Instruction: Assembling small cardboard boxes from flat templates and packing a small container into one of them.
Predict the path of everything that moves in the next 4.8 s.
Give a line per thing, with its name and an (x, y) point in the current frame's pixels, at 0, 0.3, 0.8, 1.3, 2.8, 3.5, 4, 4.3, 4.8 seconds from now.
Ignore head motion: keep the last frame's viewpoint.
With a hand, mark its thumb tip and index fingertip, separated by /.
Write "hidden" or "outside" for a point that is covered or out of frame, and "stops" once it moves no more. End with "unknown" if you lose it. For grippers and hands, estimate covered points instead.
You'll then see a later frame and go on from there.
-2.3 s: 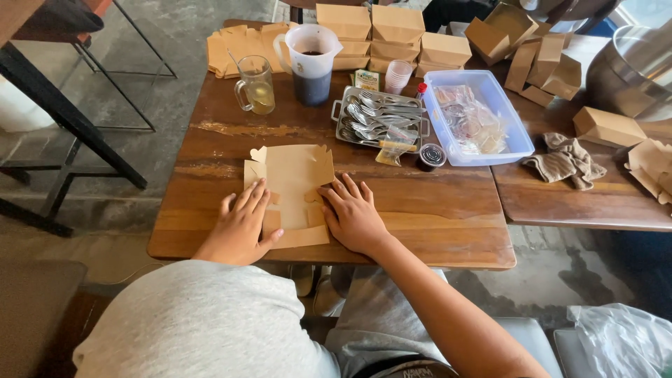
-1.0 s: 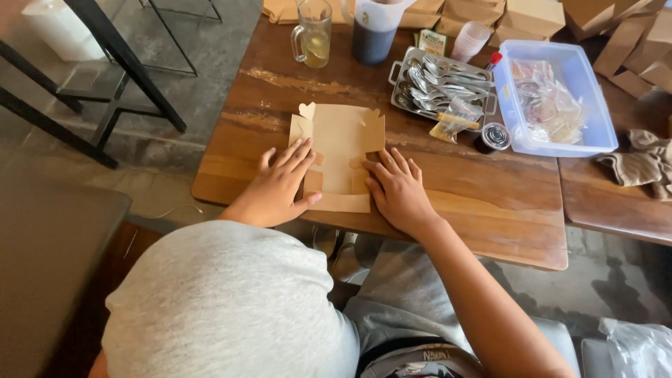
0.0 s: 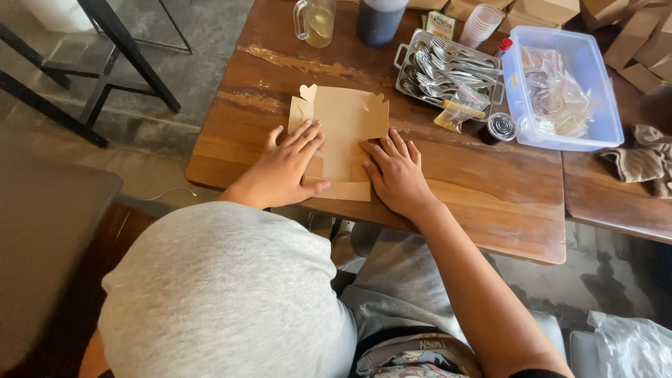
left hand: (326, 188)/(322, 141) (319, 196)/(319, 146) (319, 185)/(313, 150) (327, 175)/(319, 153) (331, 185)/(328, 152) (329, 184)/(326, 151) (340, 183)/(329, 146) (350, 177)/(327, 131) (343, 190)/(322, 142)
right hand: (364, 164)/(360, 145) (368, 174)/(363, 151) (371, 169)/(369, 156) (355, 164)/(367, 156) (360, 151)/(366, 128) (362, 138)/(367, 115) (362, 145)/(365, 119) stops

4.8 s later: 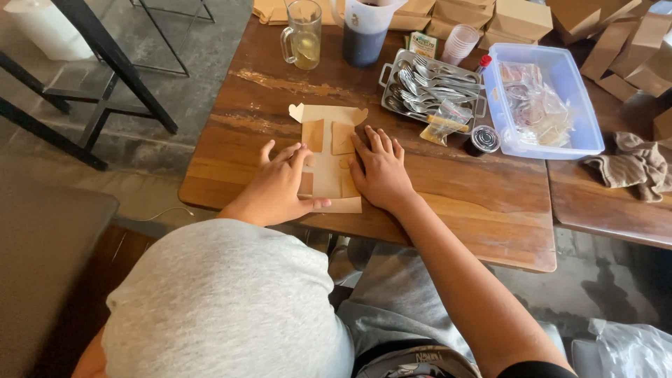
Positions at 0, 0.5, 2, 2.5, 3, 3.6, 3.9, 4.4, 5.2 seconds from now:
brown cardboard box template: (329, 158) (328, 158) (328, 153) (324, 143) (324, 156) (322, 163) (319, 173) (304, 138) (299, 136)
left hand: (332, 206)/(310, 160) (344, 185)/(315, 134) (324, 153)/(297, 103) (290, 130)/(285, 103) (291, 137)/(298, 117) (296, 139)/(307, 125) (303, 145)/(301, 127) (313, 160)/(321, 140) (331, 180)/(328, 156)
right hand: (351, 163)/(353, 138) (350, 161)/(351, 135) (334, 159)/(364, 119) (372, 140)/(396, 107) (374, 141)/(384, 103) (364, 142)/(366, 128) (368, 152)/(353, 147) (351, 164)/(342, 156) (342, 164)/(341, 157)

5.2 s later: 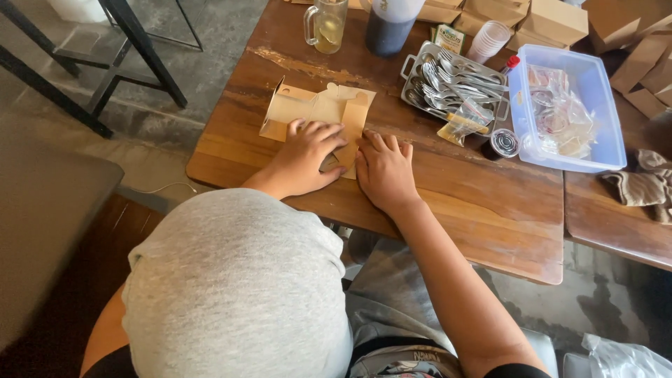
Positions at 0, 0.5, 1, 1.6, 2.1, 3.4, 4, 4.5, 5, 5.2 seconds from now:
left hand: (346, 170)/(345, 145) (344, 171)/(343, 144) (342, 169)/(344, 145) (328, 164)/(347, 133) (340, 181)/(356, 156) (344, 178)/(345, 172) (336, 155)/(338, 142) (335, 163)/(338, 146) (335, 166)/(342, 157) (334, 166)/(345, 169)
right hand: (358, 154)/(358, 146) (362, 134)/(365, 117) (362, 161)/(360, 138) (356, 175)/(359, 150) (370, 170)/(373, 163) (357, 215)/(358, 181) (354, 203)/(354, 179) (356, 201)/(353, 181) (365, 210)/(361, 187) (366, 205)/(364, 186)

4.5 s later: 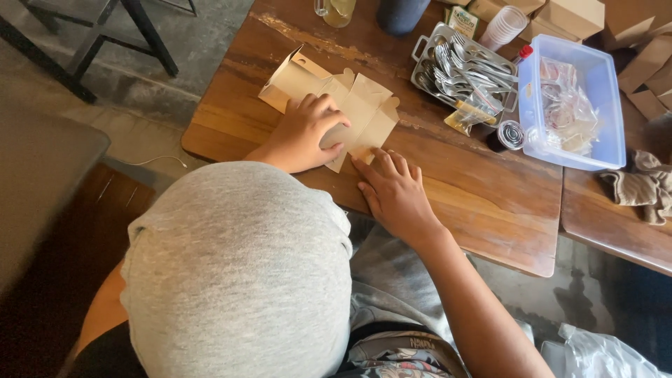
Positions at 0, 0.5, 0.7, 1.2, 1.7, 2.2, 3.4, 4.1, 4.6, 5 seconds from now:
brown cardboard box template: (332, 100) (331, 101) (332, 102) (328, 101) (345, 104) (348, 101) stops
left hand: (340, 145)/(344, 127) (339, 148)/(347, 139) (338, 149)/(349, 152) (346, 167)/(348, 158) (333, 150)/(339, 147) (340, 159)/(337, 150) (358, 163)/(374, 139) stops
right hand: (360, 186)/(357, 164) (368, 195)/(365, 172) (369, 191)/(368, 170) (384, 124)/(396, 110) (391, 144)/(394, 132) (397, 140)/(399, 123) (390, 160)/(392, 140) (394, 167)/(395, 142) (392, 159)/(386, 135) (394, 173)/(391, 147)

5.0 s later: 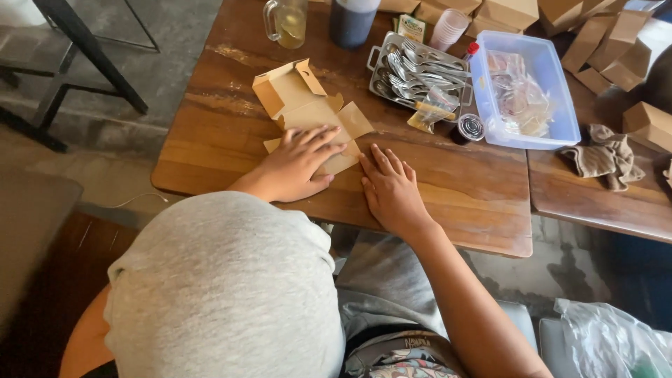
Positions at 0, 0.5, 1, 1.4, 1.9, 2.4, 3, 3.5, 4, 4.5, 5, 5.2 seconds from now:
brown cardboard box template: (311, 116) (309, 116) (310, 119) (312, 122) (286, 111) (296, 129) (299, 111) (303, 111) (288, 102) (296, 108) (305, 117) (310, 138)
left hand: (330, 176)/(340, 150) (329, 177)/(337, 144) (321, 172)/(322, 165) (316, 154)/(317, 141) (327, 114)/(316, 137) (297, 150)/(294, 142) (304, 136)/(299, 132) (313, 129)/(307, 127) (312, 136)/(304, 132) (320, 140)/(311, 136) (307, 161)/(301, 137) (281, 169)/(285, 165)
right hand: (365, 182)/(359, 157) (355, 170)/(358, 144) (361, 147)/(367, 141) (341, 161)/(342, 144) (319, 152)/(321, 140) (318, 179)/(306, 165) (319, 148)/(321, 156) (319, 151)/(323, 156) (322, 140)/(324, 141) (323, 144)/(324, 146) (322, 149)/(320, 152) (346, 147)/(341, 154)

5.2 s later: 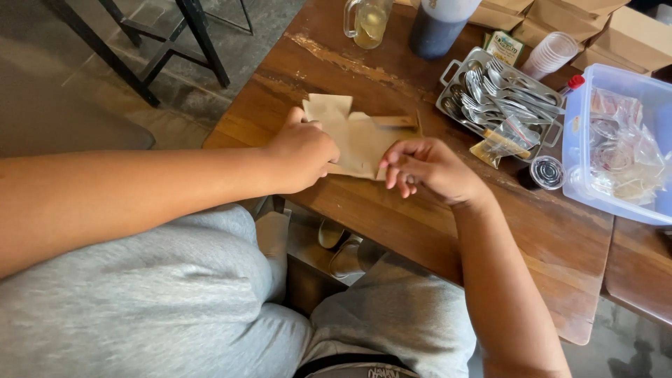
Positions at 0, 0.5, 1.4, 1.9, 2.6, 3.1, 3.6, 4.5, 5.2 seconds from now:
brown cardboard box template: (359, 142) (337, 190) (326, 128) (326, 124) (316, 127) (323, 145) (326, 149) (325, 143) (341, 140)
left hand: (322, 165)/(327, 163) (328, 135)/(320, 148) (353, 174)/(358, 147) (343, 140)/(344, 148) (363, 149)/(364, 148) (363, 153)/(367, 148) (362, 140)/(365, 132) (353, 118)/(349, 117) (362, 141)/(358, 131)
right hand: (391, 159)/(383, 165) (415, 156)/(401, 117) (384, 146)/(381, 141) (381, 145)/(381, 142) (371, 160)/(376, 160) (378, 151)/(378, 148) (354, 161)/(360, 151) (365, 154)/(367, 142) (369, 145)/(373, 148)

